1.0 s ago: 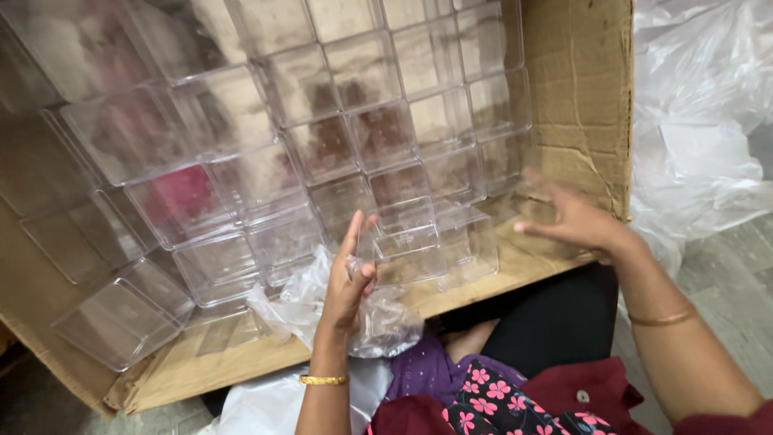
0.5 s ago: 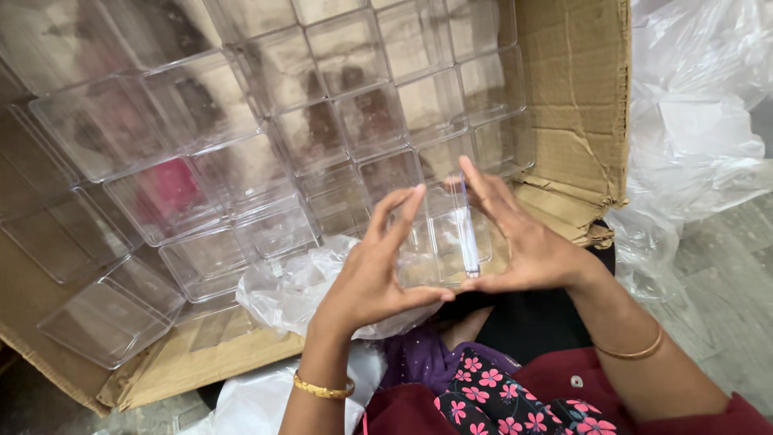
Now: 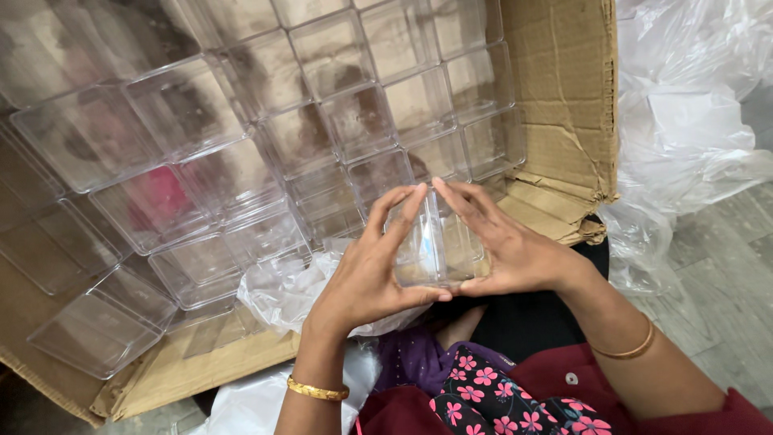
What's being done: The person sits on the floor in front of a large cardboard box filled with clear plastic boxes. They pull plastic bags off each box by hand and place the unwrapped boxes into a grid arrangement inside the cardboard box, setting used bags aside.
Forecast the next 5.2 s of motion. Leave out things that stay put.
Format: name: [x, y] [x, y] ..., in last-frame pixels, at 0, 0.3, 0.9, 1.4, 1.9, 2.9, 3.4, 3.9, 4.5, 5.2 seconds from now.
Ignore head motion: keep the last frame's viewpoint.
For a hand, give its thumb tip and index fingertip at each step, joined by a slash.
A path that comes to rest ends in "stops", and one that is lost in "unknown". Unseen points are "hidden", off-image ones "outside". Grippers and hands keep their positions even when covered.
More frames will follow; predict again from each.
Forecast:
clear plastic box: [435, 242] [433, 239] [413, 232] [403, 166] [405, 173] [405, 173] [452, 243] [506, 343] [679, 104] hidden
translucent plastic bag: [356, 302] [357, 300] [387, 305] [384, 267] [394, 261] [426, 209] [452, 250] [499, 301] [681, 95] [682, 116]
translucent plastic bag: [287, 290] [288, 293] [278, 314] [272, 313] [292, 303] [317, 295] [329, 292] [329, 288] [291, 323] [306, 313]
left hand: [451, 305]/[424, 184] [451, 294]/[420, 180] [361, 210]/[374, 191] [362, 203]/[368, 180] [364, 187]/[388, 187] [366, 157]/[374, 151] [400, 203]/[411, 207] [472, 176]/[461, 195] [411, 184]/[418, 176] [384, 190]/[402, 185]
right hand: [460, 296]/[439, 183] [456, 291]/[434, 178] [421, 268]/[435, 198] [415, 161]/[423, 111] [414, 222]/[403, 210] [452, 140]/[433, 126] [479, 204]/[470, 196] [543, 240]/[501, 225] [694, 126]/[735, 97] [421, 258]/[420, 246]

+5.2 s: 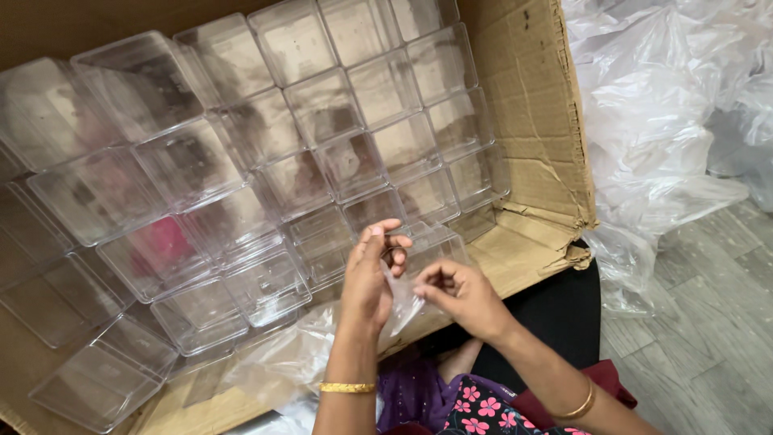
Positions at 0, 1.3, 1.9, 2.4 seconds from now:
clear plastic box: [435, 257] [435, 257] [425, 264] [500, 321]
translucent plastic bag: [308, 350] [456, 301] [448, 280] [454, 298]
left hand: [379, 225]/[397, 220] [389, 255]/[386, 246] [380, 238]/[381, 231] [429, 165]/[429, 165]
right hand: [419, 290]/[417, 278] [454, 232]/[443, 228] [445, 214]/[446, 217] [473, 243]/[438, 250]

